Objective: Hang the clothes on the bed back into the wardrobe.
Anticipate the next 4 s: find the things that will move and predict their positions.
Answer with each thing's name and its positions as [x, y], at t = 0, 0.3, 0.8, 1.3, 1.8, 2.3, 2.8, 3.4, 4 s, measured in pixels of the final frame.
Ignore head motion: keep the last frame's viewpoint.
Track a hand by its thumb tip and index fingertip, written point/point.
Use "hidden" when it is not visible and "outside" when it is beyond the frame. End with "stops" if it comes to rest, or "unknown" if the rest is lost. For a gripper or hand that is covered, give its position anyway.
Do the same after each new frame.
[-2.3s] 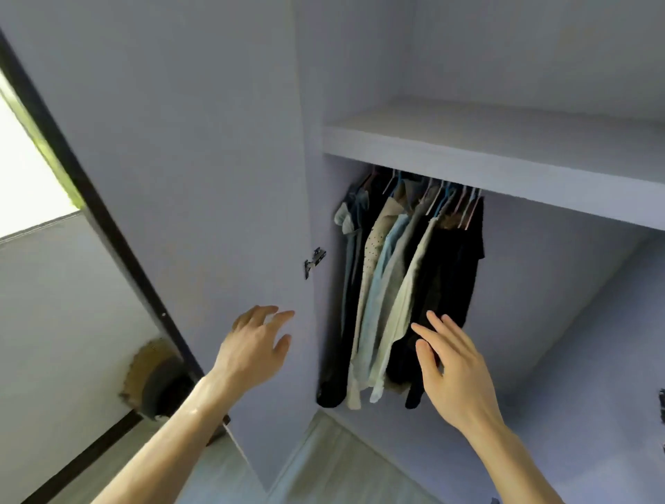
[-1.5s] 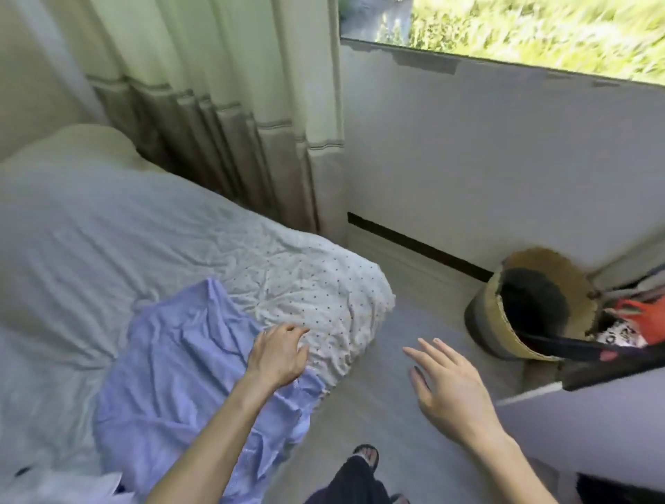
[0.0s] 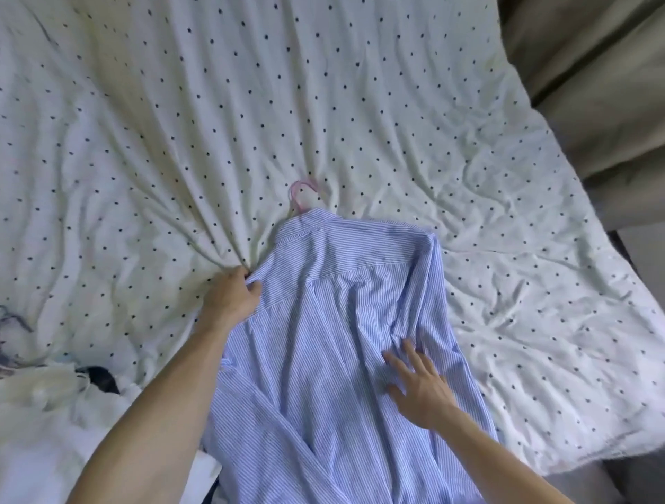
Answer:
blue striped shirt on pink hanger: [332, 358] [346, 376] outside hidden hidden hidden hidden hidden hidden
left hand: [258, 281]/[244, 280] [283, 288]/[273, 305] outside unknown
right hand: [388, 386]/[384, 350] [403, 359]/[407, 339] outside unknown

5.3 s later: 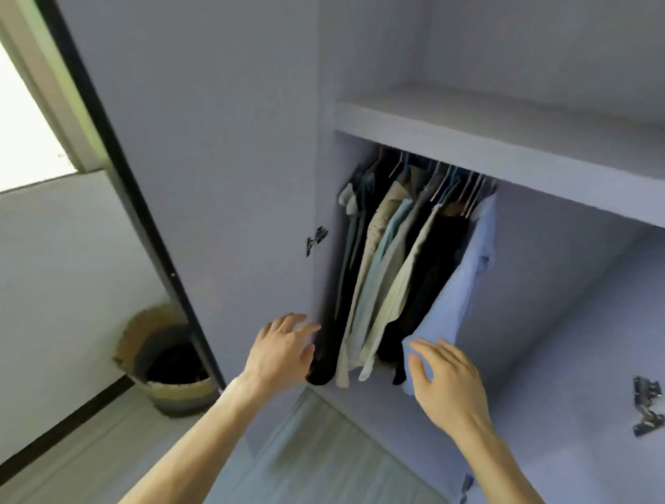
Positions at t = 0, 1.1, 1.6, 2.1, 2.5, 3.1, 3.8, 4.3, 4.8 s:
white ruffle-neck blouse on coral hanger: hidden hidden hidden hidden hidden hidden hidden outside [299, 502]

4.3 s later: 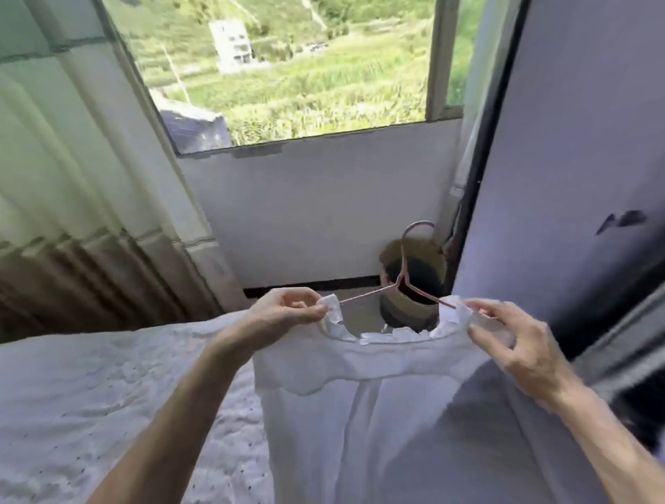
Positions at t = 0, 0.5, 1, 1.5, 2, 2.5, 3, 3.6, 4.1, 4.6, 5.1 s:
white ruffle-neck blouse on coral hanger: [379, 416] [495, 382] [604, 451] outside outside outside outside outside stops
left hand: [326, 314]/[323, 317] [449, 290]/[461, 292] [659, 341]/outside outside outside outside outside outside [450, 302]/[457, 297] [193, 431]/[193, 419] outside
right hand: [466, 326]/[463, 308] [630, 335]/[622, 332] outside unknown

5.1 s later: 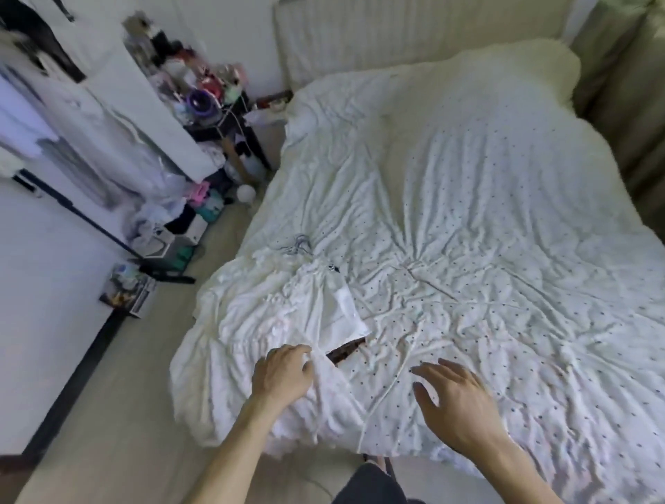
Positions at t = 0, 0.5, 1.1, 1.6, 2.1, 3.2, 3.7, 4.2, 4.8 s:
white floral camisole on white hanger: [270, 348] [270, 348] [270, 348] [275, 338] [275, 333] outside hidden outside hidden
left hand: [310, 359]/[311, 345] [249, 330]/[254, 334] [253, 256]/[254, 249] [252, 253]/[254, 256] [250, 236]/[251, 242] unknown
right hand: [414, 380]/[410, 366] [315, 329]/[316, 324] [303, 258]/[310, 252] [314, 266]/[315, 262] [328, 259]/[329, 259] unknown

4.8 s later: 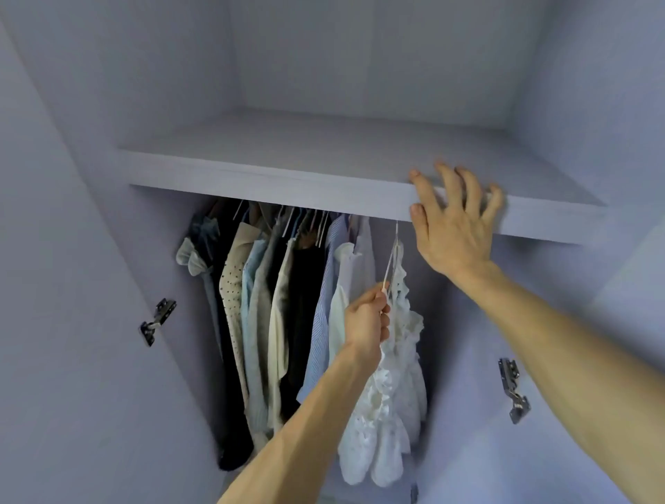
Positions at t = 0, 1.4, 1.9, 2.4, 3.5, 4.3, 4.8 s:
white floral camisole on white hanger: [390, 390] [362, 344] [357, 348] stops
left hand: [380, 301]/[390, 285] [360, 278]/[349, 260] [226, 352]/[228, 319] unknown
right hand: [423, 202]/[423, 171] [420, 200]/[425, 171] [372, 261]/[376, 226] outside unknown

